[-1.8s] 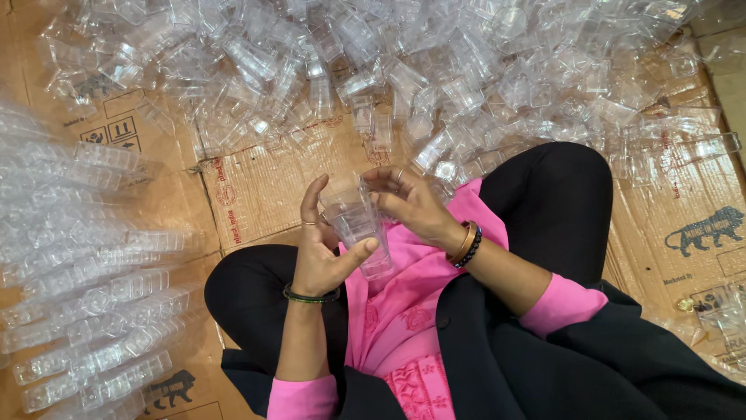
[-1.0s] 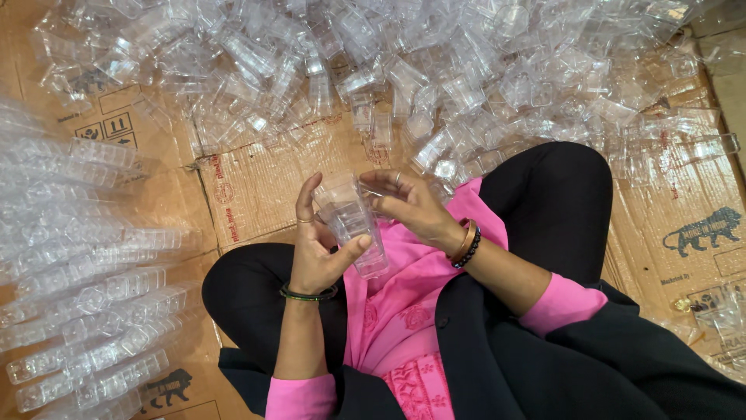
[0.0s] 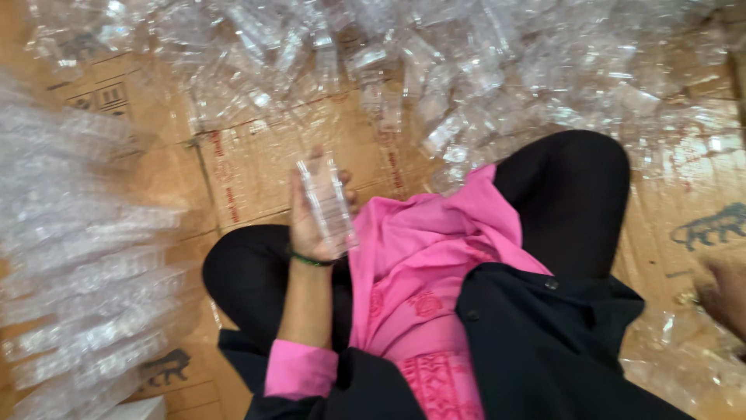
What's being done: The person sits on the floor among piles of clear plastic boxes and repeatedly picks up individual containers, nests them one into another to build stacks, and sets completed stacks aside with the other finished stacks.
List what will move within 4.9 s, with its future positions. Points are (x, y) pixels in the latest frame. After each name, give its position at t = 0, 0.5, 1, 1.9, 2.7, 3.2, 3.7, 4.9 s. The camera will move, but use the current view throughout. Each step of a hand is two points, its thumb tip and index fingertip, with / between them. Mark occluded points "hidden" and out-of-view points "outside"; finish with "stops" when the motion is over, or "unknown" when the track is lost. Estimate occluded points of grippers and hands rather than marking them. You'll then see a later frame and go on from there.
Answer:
stack of clear plastic containers: (326, 204) (334, 227) (368, 237) (349, 213) (350, 232) (295, 307) (182, 362) (154, 339)
left hand: (291, 174)/(319, 148) (293, 193)/(332, 180) (347, 190)/(391, 198) (304, 212)/(295, 176) (296, 220)/(307, 205) (305, 322)/(246, 286) (202, 341)/(181, 350) (150, 348)/(148, 350)
right hand: (676, 266)/(697, 269) (387, 117)/(381, 110) (363, 175)/(353, 173) (412, 203)/(373, 215) (401, 235)/(392, 216) (336, 294)/(314, 262) (301, 276)/(276, 235) (394, 206)/(400, 194)

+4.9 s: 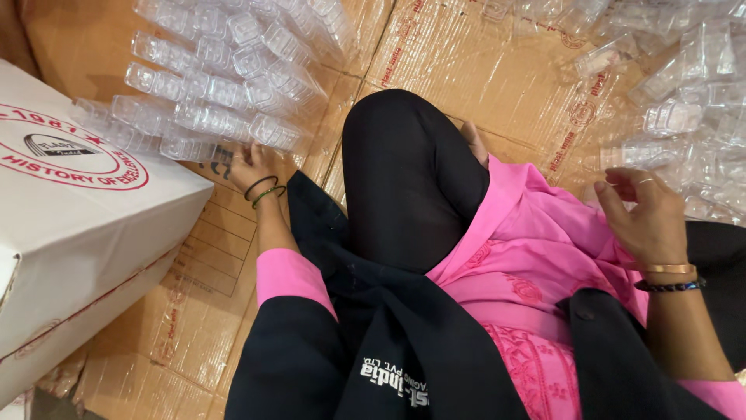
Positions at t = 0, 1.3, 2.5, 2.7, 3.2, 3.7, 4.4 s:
stack of clear plastic containers: hidden hidden (643, 158) (662, 161) (601, 177) (649, 176) (656, 187)
left hand: (256, 135)/(251, 136) (582, 88)/(570, 91) (617, 160)/(614, 138) (631, 184)/(627, 139) (604, 149)/(598, 113) (590, 169)/(617, 192) (599, 224)/(606, 168)
right hand: (601, 183)/(613, 177) (643, 94)/(675, 52) (692, 192)/(728, 157) (707, 184)/(726, 143) (609, 219)/(630, 160) (704, 171)/(715, 140) (698, 211)/(692, 165)

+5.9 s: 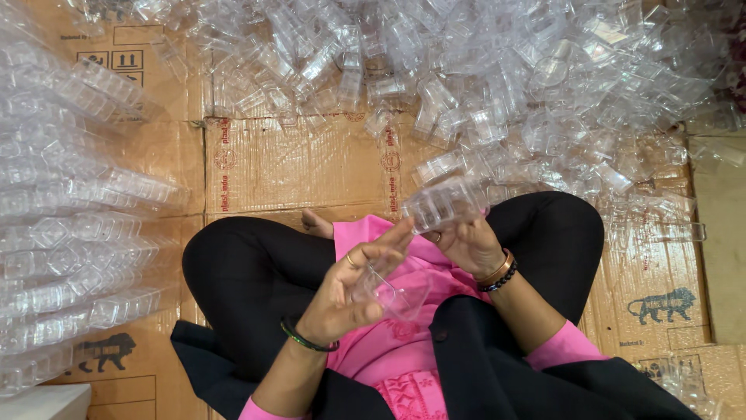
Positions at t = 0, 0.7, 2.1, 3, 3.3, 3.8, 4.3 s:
stack of clear plastic containers: (443, 204) (384, 247) (319, 159) (367, 197) (387, 212) (386, 209) (354, 213)
left hand: (378, 312)/(396, 256) (407, 261)/(391, 199) (336, 154)/(326, 128) (319, 177)/(332, 143) (306, 186)/(324, 154) (313, 188)/(311, 162) (311, 187)/(340, 165)
right hand: (461, 230)/(446, 198) (404, 242)/(404, 259) (381, 91)/(377, 82) (386, 251)/(377, 214) (397, 260)/(420, 215) (398, 251)/(418, 216) (377, 266)/(379, 252)

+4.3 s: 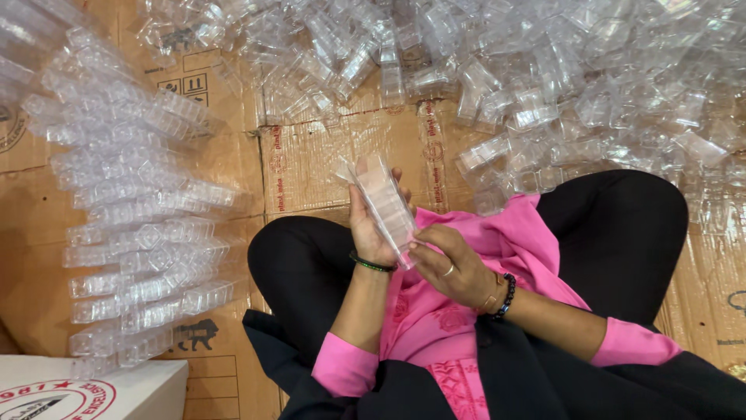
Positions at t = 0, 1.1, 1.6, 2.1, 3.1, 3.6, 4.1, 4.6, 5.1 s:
stack of clear plastic containers: (385, 210) (228, 331) (190, 333) stops
stack of clear plastic containers: hidden (337, 179) (337, 179) (328, 180) (354, 155) (362, 166) (427, 177) (369, 182) (427, 213)
left hand: (349, 185)/(375, 162) (205, 322)/(214, 303) (201, 319)/(219, 299) (321, 179)/(308, 165) (333, 138)/(319, 110) (328, 142)/(341, 126) (418, 196)/(399, 152) (338, 161)/(354, 159) (367, 194)/(380, 168)
right hand: (414, 260)/(413, 247) (374, 236)/(370, 220) (348, 177)/(348, 157) (327, 182)/(319, 148) (333, 117)/(325, 115) (390, 76)/(387, 80) (430, 176)/(447, 110) (448, 229)/(440, 184) (447, 231)/(439, 181)

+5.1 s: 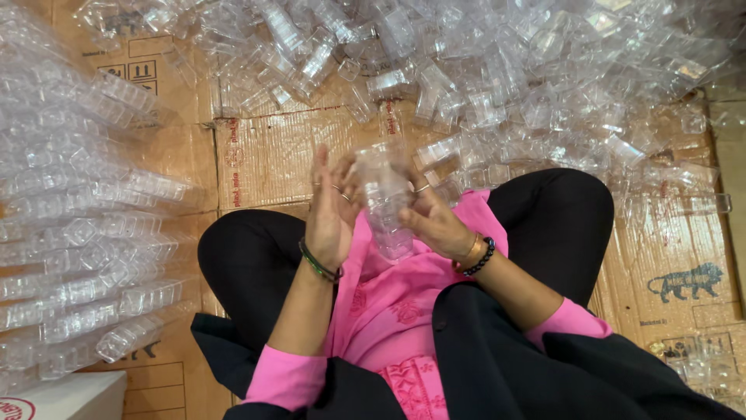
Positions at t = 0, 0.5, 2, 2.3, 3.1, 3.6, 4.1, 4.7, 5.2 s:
stack of clear plastic containers: (386, 204) (404, 194) (435, 201) (426, 202) (443, 182) (431, 191) (400, 216) (389, 249) (387, 219)
left hand: (324, 179)/(338, 156) (398, 232)/(369, 183) (397, 224)/(400, 234) (384, 222)/(403, 234) (357, 209)/(374, 201) (423, 245)/(422, 226) (404, 225)/(384, 178) (380, 216)/(396, 193) (365, 184)/(365, 148)
right hand: (403, 215)/(396, 168) (422, 207)/(444, 134) (457, 200)/(432, 181) (451, 199)/(426, 186) (462, 189)/(457, 168) (452, 189)/(423, 181) (420, 216)/(415, 212) (459, 169)/(429, 172) (409, 189)/(407, 159)

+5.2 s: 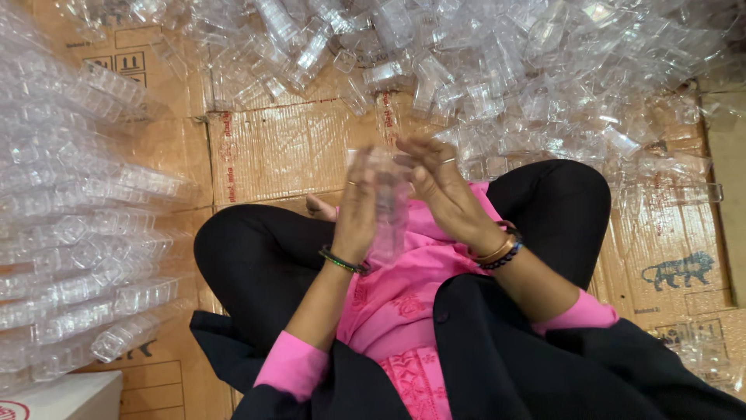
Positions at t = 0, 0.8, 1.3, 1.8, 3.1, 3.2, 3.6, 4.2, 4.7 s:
stack of clear plastic containers: (388, 212) (374, 160) (307, 126) (356, 142) (293, 108) (288, 109) (279, 158) (330, 180) (320, 213)
small clear plastic container: hidden hidden hidden hidden (371, 199) (374, 195) (526, 187) hidden hidden
left hand: (369, 176)/(367, 140) (355, 146)/(335, 104) (278, 114)/(250, 78) (350, 146)/(315, 92) (268, 112)/(237, 82) (271, 119)/(228, 88) (239, 153)/(259, 124) (294, 142)/(331, 132) (293, 171)/(324, 159)
right hand: (413, 181)/(410, 150) (390, 91)/(400, 81) (367, 221)/(369, 153) (361, 90)/(381, 86) (369, 196)/(365, 153) (376, 190)/(372, 154) (536, 185)/(550, 162) (552, 228)/(555, 221) (350, 147)/(354, 149)

